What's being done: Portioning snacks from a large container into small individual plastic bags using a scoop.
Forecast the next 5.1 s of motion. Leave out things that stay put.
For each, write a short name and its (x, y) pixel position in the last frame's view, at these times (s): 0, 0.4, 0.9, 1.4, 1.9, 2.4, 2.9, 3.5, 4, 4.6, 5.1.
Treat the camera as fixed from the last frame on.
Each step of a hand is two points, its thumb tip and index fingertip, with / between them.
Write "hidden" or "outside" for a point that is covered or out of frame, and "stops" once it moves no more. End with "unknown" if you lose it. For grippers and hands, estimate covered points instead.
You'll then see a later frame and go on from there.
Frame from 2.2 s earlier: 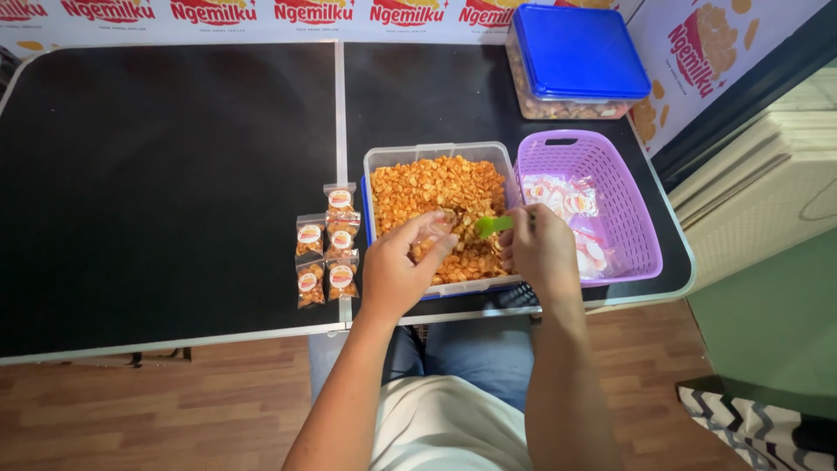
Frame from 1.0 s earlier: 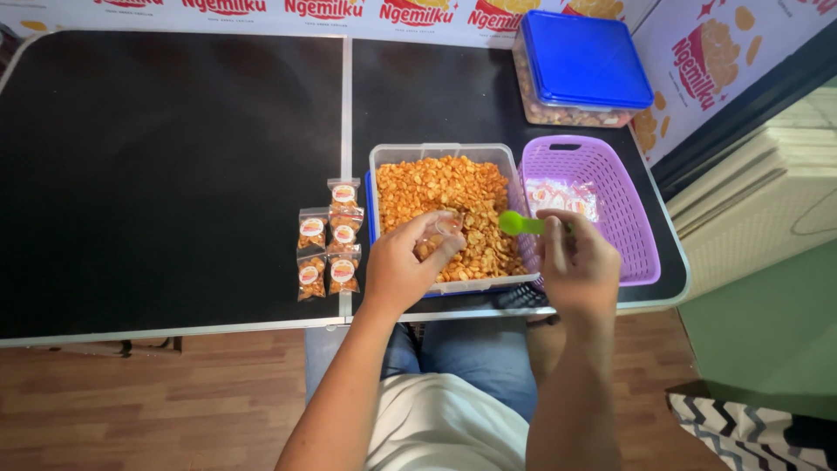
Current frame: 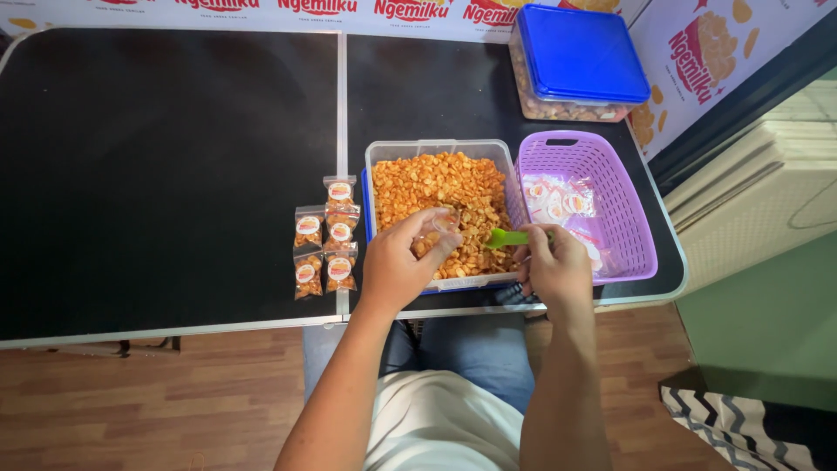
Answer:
green plastic scoop: (511, 238) (513, 220) (489, 224) (483, 224) (473, 219) (482, 257) (524, 241) (503, 239) (512, 224) (490, 222) (480, 225)
small clear plastic snack bag: (435, 232) (440, 236) (439, 238) (437, 238) (436, 237) (415, 225) (426, 227) (431, 228) (439, 233) stops
left hand: (461, 239)/(449, 210) (467, 245)/(451, 213) (465, 246)/(451, 212) (468, 246)/(451, 212) (466, 245)/(445, 219) (425, 217)/(427, 194) (451, 229)/(443, 205) (455, 233)/(444, 204) (462, 243)/(448, 211) stops
right hand: (536, 228)/(519, 230) (552, 218)/(530, 214) (523, 221)/(502, 216) (515, 227)/(496, 216) (499, 235)/(484, 219) (492, 257)/(489, 248) (547, 233)/(536, 234) (523, 233)/(510, 231) (545, 225)/(525, 217) (523, 223)/(504, 214) (510, 230)/(494, 219)

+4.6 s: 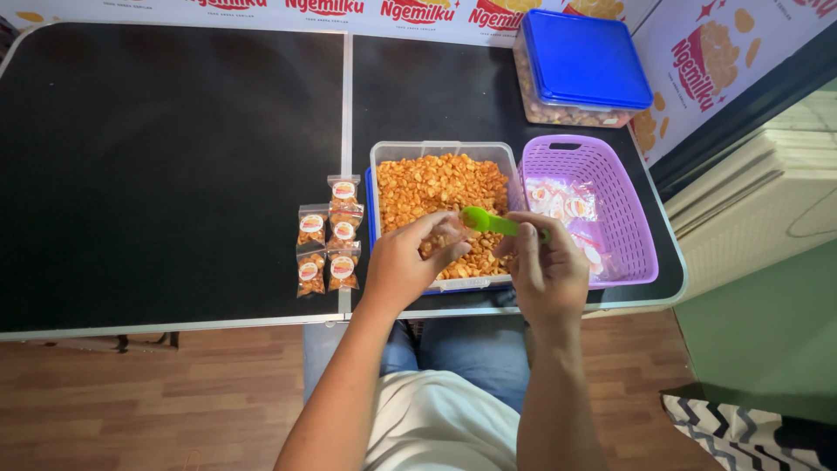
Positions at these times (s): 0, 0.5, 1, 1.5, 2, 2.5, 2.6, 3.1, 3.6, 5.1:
green plastic scoop: (494, 224) (485, 226) (479, 219) (523, 252) (505, 250) (515, 249) (505, 256) (504, 243) (504, 227) (471, 266)
small clear plastic snack bag: (442, 237) (440, 239) (441, 236) (437, 234) (438, 233) (442, 233) (442, 233) (443, 234) (445, 240) (413, 228)
left hand: (470, 247)/(455, 213) (467, 248)/(454, 214) (469, 245)/(455, 214) (463, 241)/(452, 214) (462, 240)/(451, 214) (464, 241)/(453, 214) (465, 242)/(452, 214) (466, 244)/(452, 215) (470, 249)/(458, 217) (411, 204)/(431, 190)
right hand: (527, 225)/(509, 216) (515, 232)/(499, 221) (503, 240)/(491, 225) (547, 242)/(532, 246) (529, 242)/(512, 241) (532, 239)/(518, 243) (521, 243)/(513, 246) (530, 237)/(511, 234) (538, 229)/(518, 221) (487, 265)/(478, 258)

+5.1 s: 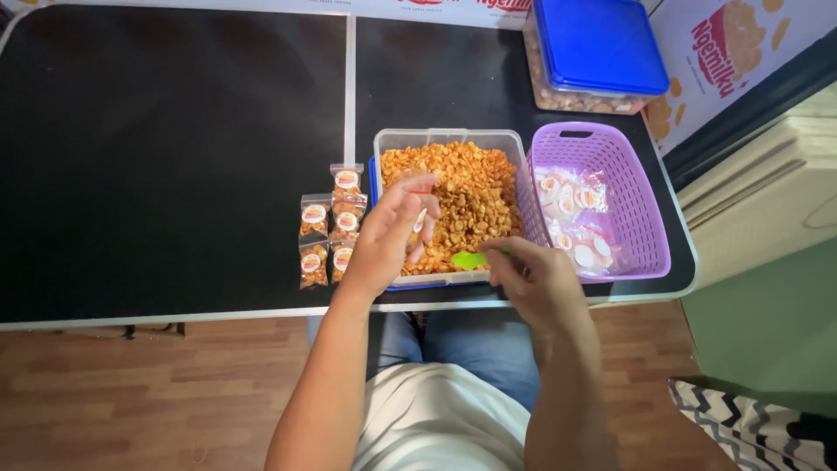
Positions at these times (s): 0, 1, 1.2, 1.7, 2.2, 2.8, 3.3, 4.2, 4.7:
green plastic scoop: (477, 259) (490, 227) (487, 225) (512, 222) (503, 224) (516, 216) (501, 211) (497, 212) (483, 207)
small clear plastic snack bag: (417, 220) (430, 216) (428, 214) (436, 219) stops
left hand: (416, 195)/(437, 180) (452, 213)/(446, 183) (449, 210)/(444, 180) (465, 226)/(456, 187) (466, 232)/(457, 190) (465, 233)/(456, 191) (467, 238)/(458, 195) (469, 241)/(458, 198) (468, 237)/(456, 206)
right hand: (493, 258)/(484, 250) (504, 220)/(491, 218) (488, 224)/(488, 215) (526, 214)/(520, 208) (521, 215)/(513, 214) (545, 209)/(532, 205) (530, 209)/(516, 202) (527, 214)/(514, 204) (510, 226)/(504, 212)

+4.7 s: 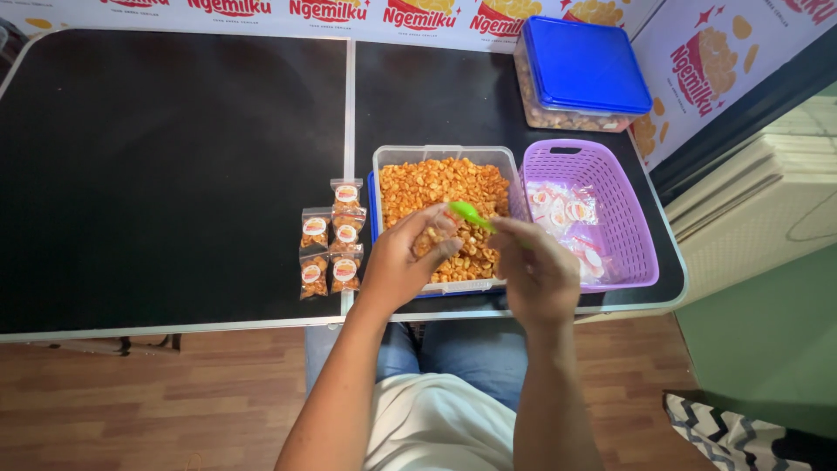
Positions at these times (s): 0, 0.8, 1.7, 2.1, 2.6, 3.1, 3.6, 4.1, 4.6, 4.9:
green plastic scoop: (476, 217) (504, 237) (491, 235) (487, 235) (486, 227) (486, 237) (498, 218) (485, 217) stops
left hand: (462, 247)/(451, 218) (462, 242)/(449, 201) (458, 238)/(446, 201) (458, 239)/(447, 200) (458, 239)/(446, 200) stops
right hand: (502, 235)/(496, 222) (515, 235)/(512, 232) (506, 231)/(500, 227) (504, 232)/(494, 226) (504, 229)/(498, 219) (502, 233)/(493, 227) (528, 223)/(514, 211) (509, 225)/(500, 212) stops

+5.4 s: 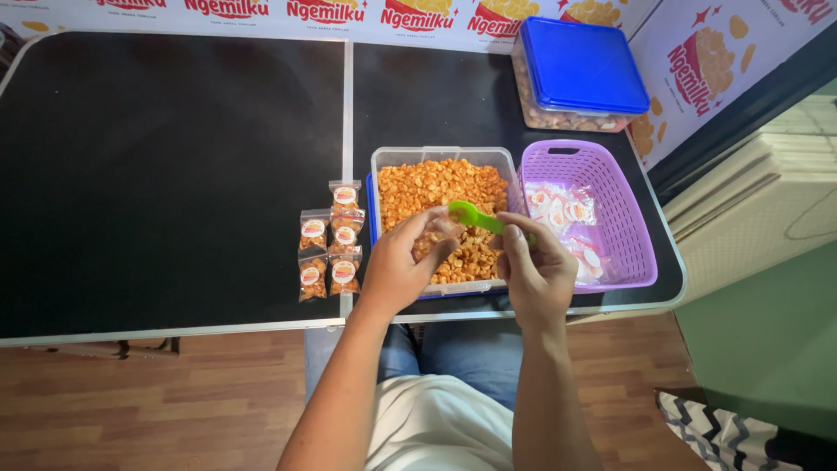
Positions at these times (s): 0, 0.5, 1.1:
green plastic scoop: (481, 218) (467, 220) (524, 235)
right hand: (509, 228)/(500, 214) (491, 241)/(484, 223) (538, 234)/(534, 229)

